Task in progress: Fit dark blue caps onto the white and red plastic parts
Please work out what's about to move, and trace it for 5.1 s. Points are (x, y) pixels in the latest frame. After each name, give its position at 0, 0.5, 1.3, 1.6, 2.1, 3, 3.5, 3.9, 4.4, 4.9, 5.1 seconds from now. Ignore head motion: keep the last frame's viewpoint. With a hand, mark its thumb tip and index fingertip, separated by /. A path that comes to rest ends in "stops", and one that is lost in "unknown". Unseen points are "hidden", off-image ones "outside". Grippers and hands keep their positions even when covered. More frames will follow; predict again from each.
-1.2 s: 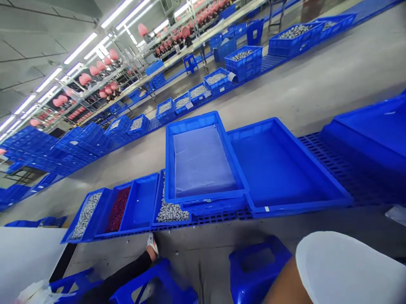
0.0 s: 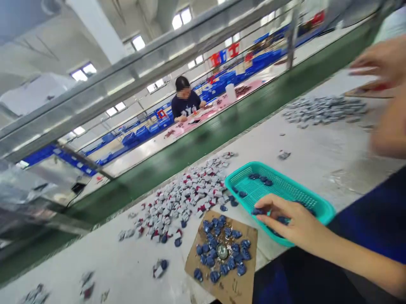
white and red plastic part: hidden hidden (183, 274) (205, 279) (212, 288) (217, 299) (230, 295) (234, 294) (174, 291) (133, 288) (133, 288)
dark blue cap: (258, 211) (226, 231) (219, 251) (214, 263) (215, 272) (222, 293) hidden hidden hidden (128, 284) (128, 284)
right hand: (258, 217)/(253, 212) (228, 232)/(226, 234) (218, 249)/(218, 252) (209, 262)/(212, 259) (215, 274)/(219, 283) (218, 293)/(224, 290) (196, 237)/(199, 275) (200, 246)/(203, 280) (272, 212)/(266, 202) (258, 220)/(257, 220) (258, 216)/(260, 219)

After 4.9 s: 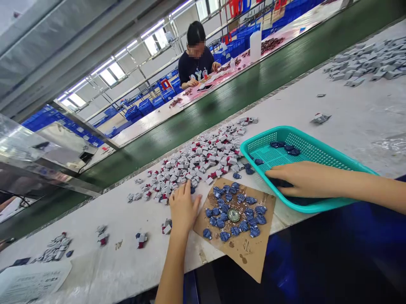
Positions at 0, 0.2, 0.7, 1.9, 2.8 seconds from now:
white and red plastic part: hidden hidden (184, 182) (196, 233) (205, 239)
left hand: (196, 194)/(188, 182) (198, 178)/(187, 173) (191, 182)/(185, 175) (196, 235)/(198, 227) (209, 242)/(200, 233)
right hand: (278, 186)/(277, 187) (280, 182)/(282, 185) (276, 170)/(267, 169) (228, 215)/(228, 219) (233, 217)/(236, 224)

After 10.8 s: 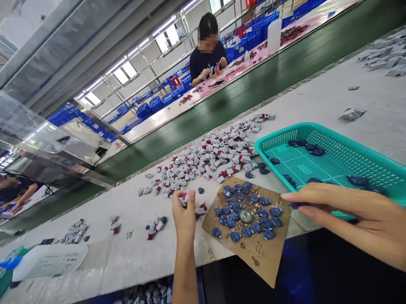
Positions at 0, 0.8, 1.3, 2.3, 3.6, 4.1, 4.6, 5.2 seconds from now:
white and red plastic part: (184, 200) (201, 233) (213, 236) (236, 249) (178, 279) hidden hidden hidden
dark blue cap: hidden (244, 218) (241, 217) (248, 244) (185, 270) hidden hidden hidden
white and red plastic part: (201, 209) (201, 209) (201, 209) (201, 209) (201, 209) (201, 209) (198, 205) (186, 207)
left hand: (192, 190)/(188, 197) (202, 236)/(199, 233) (217, 237)/(212, 233) (245, 250)/(234, 248) (189, 257)/(199, 265) unknown

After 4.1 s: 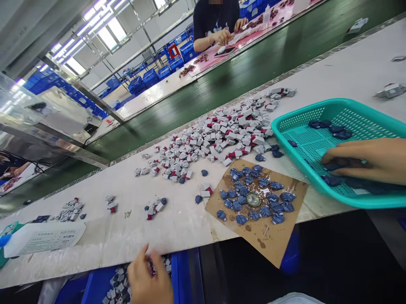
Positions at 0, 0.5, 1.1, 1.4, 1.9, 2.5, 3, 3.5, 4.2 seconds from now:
white and red plastic part: (206, 191) (201, 188) (187, 189) (190, 190) (194, 218) (211, 221) (226, 227) (242, 239) (260, 250)
dark blue cap: hidden hidden (334, 148) (308, 173) (250, 197) (250, 202) (250, 207) (256, 235) (274, 249)

